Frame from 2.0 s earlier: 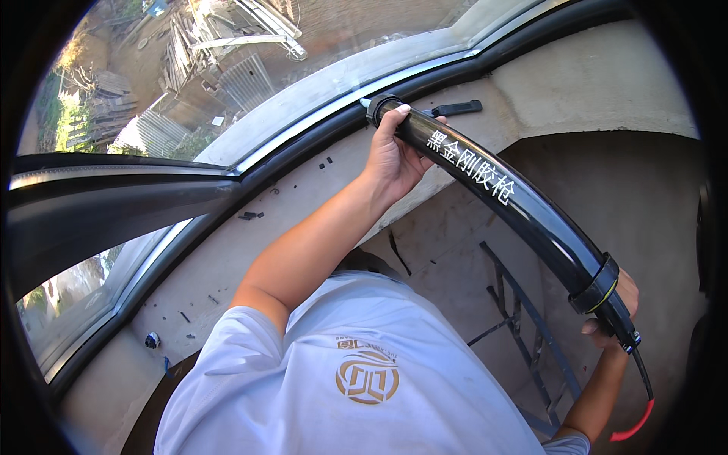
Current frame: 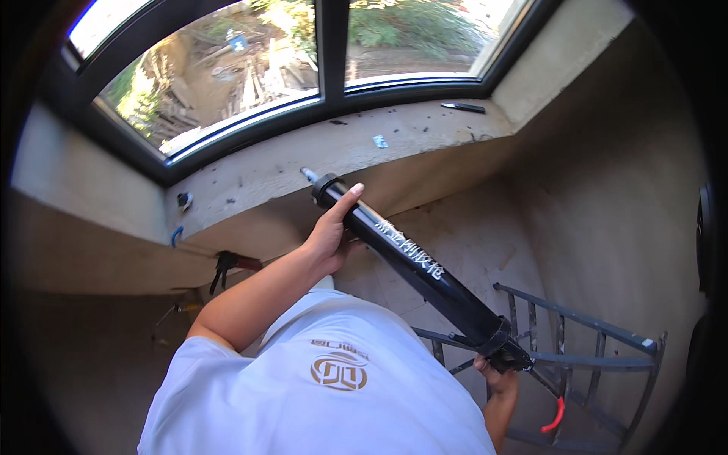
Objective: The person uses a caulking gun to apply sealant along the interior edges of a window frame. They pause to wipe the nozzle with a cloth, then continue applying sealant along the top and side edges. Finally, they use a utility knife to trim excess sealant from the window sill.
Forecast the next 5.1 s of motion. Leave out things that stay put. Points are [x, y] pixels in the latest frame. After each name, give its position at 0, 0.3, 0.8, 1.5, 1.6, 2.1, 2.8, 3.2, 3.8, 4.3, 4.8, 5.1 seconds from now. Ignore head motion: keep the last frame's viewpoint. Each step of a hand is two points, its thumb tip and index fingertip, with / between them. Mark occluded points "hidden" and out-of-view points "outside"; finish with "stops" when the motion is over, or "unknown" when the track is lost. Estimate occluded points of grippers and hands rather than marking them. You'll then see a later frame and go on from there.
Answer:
black caulking gun with red hook: [430, 280] [408, 265] [287, 212] [157, 132] [155, 129] [155, 125] [161, 127] [170, 135] [205, 163] [231, 184] [248, 202] [248, 205]
left hand: [358, 189]/[362, 211] [324, 190]/[335, 207] [170, 146]/[198, 157] [112, 98]/[138, 99] [110, 96]/[136, 96] [113, 94]/[132, 91] [116, 96]/[136, 94] [124, 105]/[143, 108] [156, 131]/[172, 137] [177, 151]/[189, 157] [190, 162]/[199, 168] [195, 165]/[202, 173]
right hand: [473, 367]/[478, 360] [463, 348]/[466, 335] [393, 320]/[408, 291] [216, 243]/[231, 217] [214, 234]/[229, 210] [212, 223]/[229, 205] [225, 219]/[246, 211] [232, 224]/[260, 212] [268, 235]/[286, 228] [297, 246]/[305, 242] [312, 260]/[316, 257] [309, 264]/[315, 253]

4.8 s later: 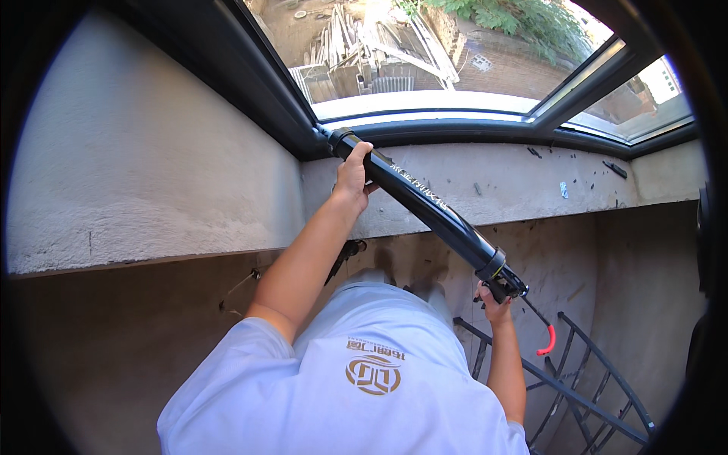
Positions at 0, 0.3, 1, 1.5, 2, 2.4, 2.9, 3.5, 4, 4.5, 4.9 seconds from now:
black caulking gun with red hook: [435, 216] [433, 219] [397, 223] [397, 218] [458, 208] [514, 210] [555, 214] [570, 220] [576, 216] [550, 234] [528, 238]
left hand: [370, 145]/[372, 152] [371, 149]/[374, 158] [331, 133]/[353, 139] [346, 128]/[371, 135] [396, 120]/[422, 130] [441, 119]/[461, 129] [479, 122]/[492, 130] [507, 127]/[516, 135] [525, 129]/[532, 139] [532, 143]/[527, 151] [526, 153]/[519, 160]
right hand: [478, 290]/[478, 285] [474, 293]/[479, 282] [476, 330]/[482, 292] [468, 352]/[483, 318] [536, 330]/[555, 309] [563, 313]/[599, 308] [594, 301]/[623, 300] [601, 300]/[627, 302] [594, 303]/[620, 300] [548, 352]/[539, 332] [508, 338]/[489, 343]

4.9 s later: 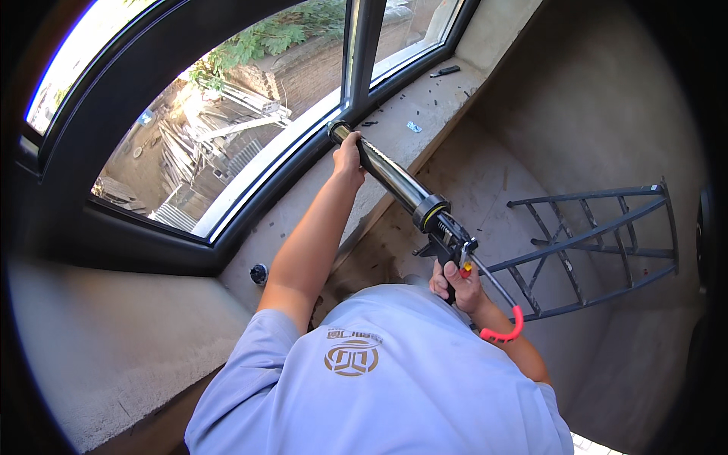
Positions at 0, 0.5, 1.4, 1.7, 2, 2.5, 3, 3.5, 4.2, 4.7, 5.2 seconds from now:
black caulking gun with red hook: [405, 189] [393, 195] [414, 241] [367, 259] [306, 269] [259, 259] [247, 246] [240, 246] [238, 249] [247, 247] [277, 214]
left hand: [358, 132]/[360, 141] [358, 134]/[359, 143] [385, 178]/[372, 175] [310, 205]/[304, 188] [256, 230]/[251, 226] [219, 240]/[205, 211] [207, 234]/[196, 199] [202, 237]/[189, 198] [208, 240]/[196, 201] [223, 227]/[208, 193] [265, 177]/[247, 154]
right hand: [450, 266]/[444, 282] [423, 284]/[419, 267] [470, 265]/[473, 245] [441, 270]/[437, 247] [399, 276]/[399, 253] [370, 270]/[368, 246] [365, 253]/[366, 229] [363, 245]/[365, 222] [349, 256]/[358, 234] [344, 262]/[354, 242] [363, 243]/[378, 228]

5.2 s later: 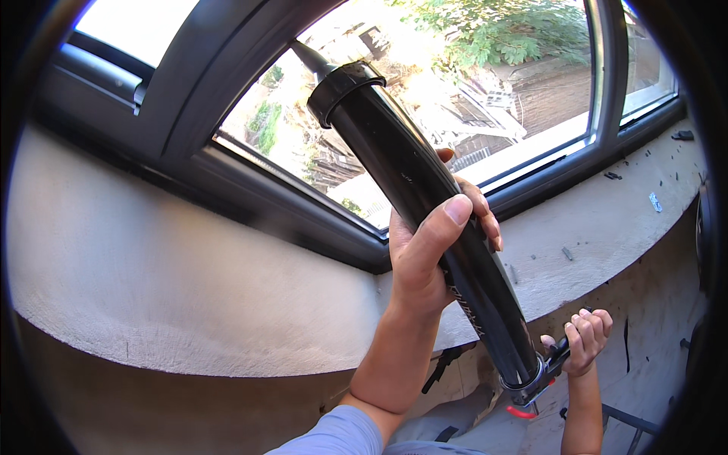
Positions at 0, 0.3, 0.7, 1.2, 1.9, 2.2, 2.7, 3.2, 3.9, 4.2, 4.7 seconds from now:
black caulking gun with red hook: [464, 253] [521, 229] [584, 200] [628, 166] [649, 175] [648, 191] [653, 203] [677, 229] [626, 215] [613, 203] [602, 167]
left hand: [454, 197]/[444, 150] [548, 159]/[518, 120] [622, 124]/[586, 95] [663, 104]/[632, 85] unknown
right hand: [547, 335]/[572, 327] [588, 320]/[604, 319] [626, 300]/[637, 305] [657, 275]/[664, 283] [646, 296]/[668, 279] [600, 365]/[640, 311] [688, 233]/[657, 181] [679, 173]/[659, 173] [627, 85]/[611, 124] [632, 81]/[605, 109] outside/[584, 23]

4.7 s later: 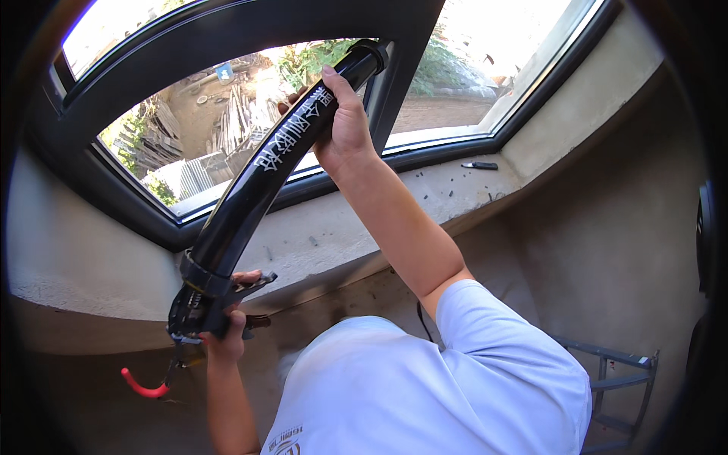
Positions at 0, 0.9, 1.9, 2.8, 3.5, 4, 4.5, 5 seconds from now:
black caulking gun with red hook: [259, 182] [261, 201] [256, 186] [267, 196] [278, 233] [287, 253] [284, 261] [280, 263]
left hand: [243, 321]/[240, 273] [255, 326]/[259, 287] [237, 323]/[240, 295] [243, 325]/[241, 313] [259, 333]/[257, 332] [271, 340]/[270, 343] [270, 338]/[265, 339] [266, 337]/[251, 332]
right hand: [331, 72]/[309, 89] [345, 73]/[316, 81] [346, 62]/[314, 63] [339, 95]/[308, 105] [329, 138]/[309, 157] [325, 168]/[312, 185] [320, 182]/[309, 198] [320, 185]/[308, 198]

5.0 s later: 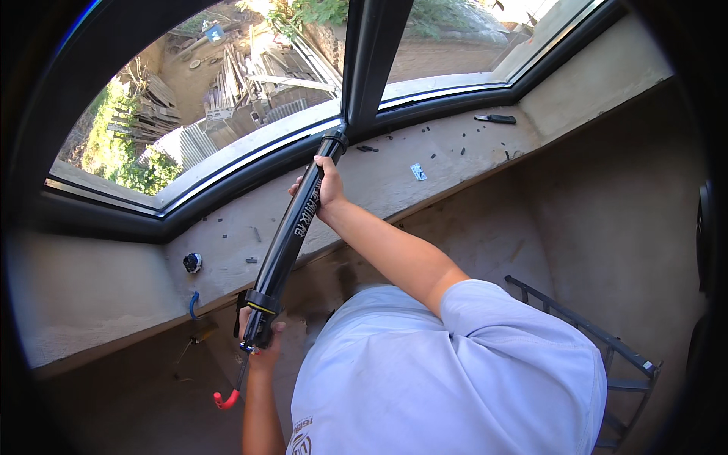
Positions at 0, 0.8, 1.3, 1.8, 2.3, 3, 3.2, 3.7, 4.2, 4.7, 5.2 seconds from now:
black caulking gun with red hook: [286, 246] [307, 205] [368, 241] [399, 225] [405, 232] [412, 219] [417, 211] [423, 208] [414, 208] [385, 213] [363, 220]
left hand: [280, 321]/[265, 316] [293, 333]/[267, 277] [361, 354]/[359, 281] [351, 253]/[371, 237] [374, 152]/[389, 171] [382, 141]/[392, 164] [386, 138]/[395, 161] [386, 136]/[396, 161] [372, 137]/[386, 165] [348, 142]/[363, 167] [331, 146]/[343, 171]
right hand: [320, 156]/[308, 171] [345, 168]/[314, 175] [339, 337]/[352, 284] [386, 333]/[408, 285] [396, 352]/[416, 303] [417, 343]/[402, 316] [433, 335]/[410, 313] [453, 329]/[416, 321] [453, 334]/[415, 332] [411, 352]/[392, 347] [380, 367]/[374, 357]

